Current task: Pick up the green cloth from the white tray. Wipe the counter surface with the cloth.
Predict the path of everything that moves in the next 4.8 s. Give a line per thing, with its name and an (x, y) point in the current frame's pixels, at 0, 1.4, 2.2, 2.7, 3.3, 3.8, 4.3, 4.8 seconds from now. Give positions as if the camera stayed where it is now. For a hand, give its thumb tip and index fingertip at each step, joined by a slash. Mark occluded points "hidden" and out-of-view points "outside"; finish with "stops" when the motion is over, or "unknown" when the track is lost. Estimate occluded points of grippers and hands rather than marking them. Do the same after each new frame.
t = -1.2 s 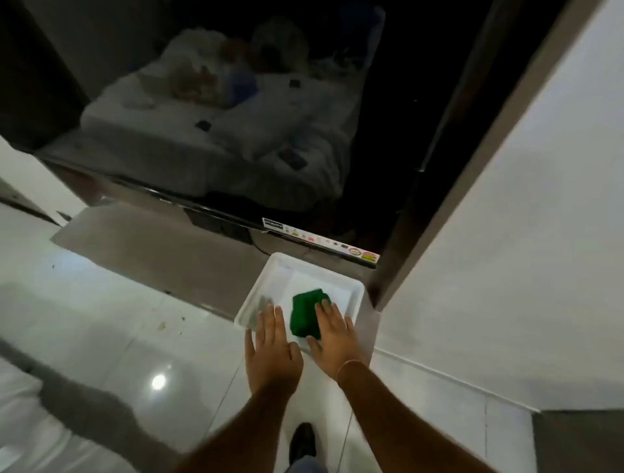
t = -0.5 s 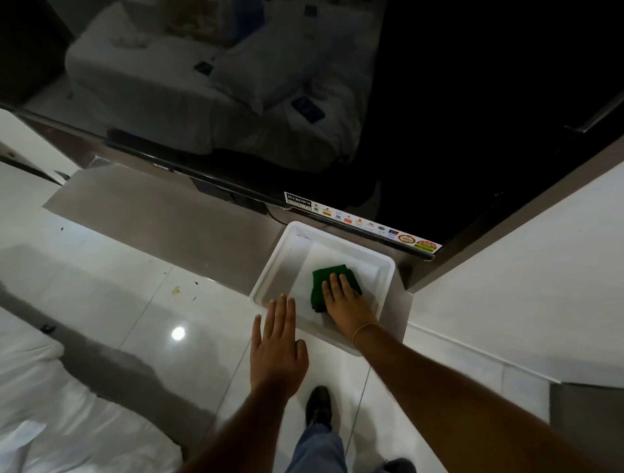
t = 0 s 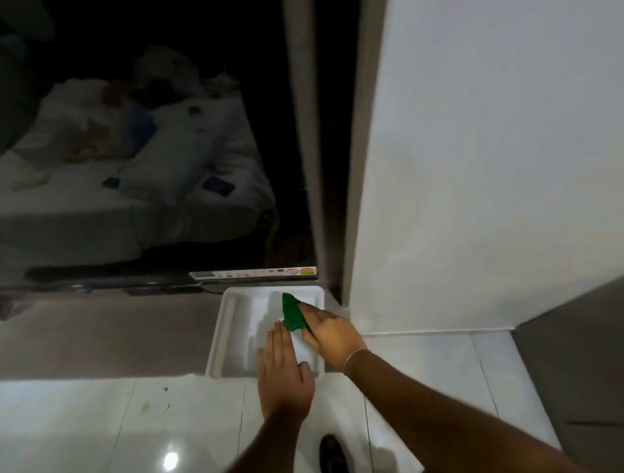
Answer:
green cloth: (293, 312) outside outside outside outside outside outside outside
left hand: (303, 359)/(282, 324) outside outside outside outside outside outside outside
right hand: (303, 328)/(301, 300) outside outside outside outside outside outside outside

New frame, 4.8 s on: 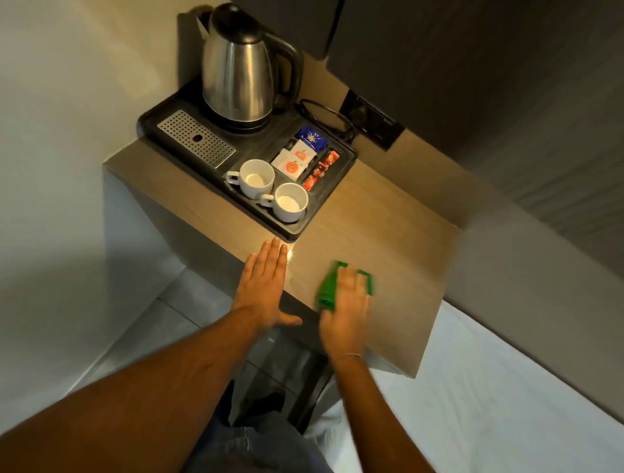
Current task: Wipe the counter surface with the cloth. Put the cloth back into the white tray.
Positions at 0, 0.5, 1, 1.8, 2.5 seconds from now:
green cloth: (343, 286) (441, 262) (312, 211) outside outside
left hand: (303, 317)/(280, 243) (286, 304)/(282, 247) (254, 237)/(248, 190) outside unknown
right hand: (330, 309)/(347, 268) (430, 273)/(454, 252) (311, 240)/(320, 192) outside outside

